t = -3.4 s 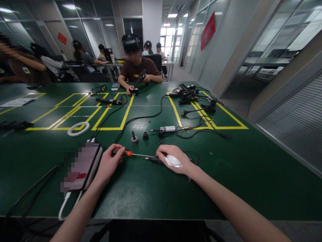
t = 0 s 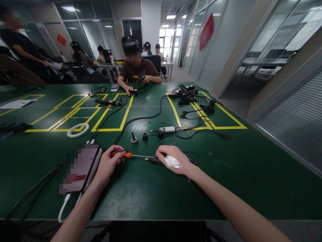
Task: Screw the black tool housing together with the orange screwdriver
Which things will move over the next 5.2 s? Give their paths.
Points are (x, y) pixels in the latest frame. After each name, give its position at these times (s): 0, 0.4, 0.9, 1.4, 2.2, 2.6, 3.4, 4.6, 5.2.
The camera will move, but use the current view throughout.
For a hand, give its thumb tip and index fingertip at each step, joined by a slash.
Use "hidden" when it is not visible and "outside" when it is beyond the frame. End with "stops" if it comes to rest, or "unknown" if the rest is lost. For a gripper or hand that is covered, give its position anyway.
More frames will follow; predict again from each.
right hand: (158, 154)/(159, 161) (157, 154)/(159, 161) (157, 155)/(159, 161) (158, 154)/(159, 161) (157, 155)/(159, 161) (158, 154)/(159, 161) (157, 154)/(159, 161) (157, 156)/(157, 160) (157, 154)/(154, 156)

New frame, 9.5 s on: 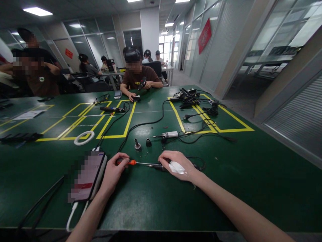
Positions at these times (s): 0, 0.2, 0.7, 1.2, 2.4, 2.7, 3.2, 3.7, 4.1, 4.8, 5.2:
right hand: (161, 160)/(160, 166) (161, 160)/(160, 166) (161, 160)/(160, 166) (161, 160)/(160, 165) (162, 158)/(160, 164) (162, 158)/(160, 164) (162, 158)/(161, 164) (162, 158)/(163, 168) (161, 160)/(162, 170) (161, 163)/(159, 163) (162, 167)/(158, 164)

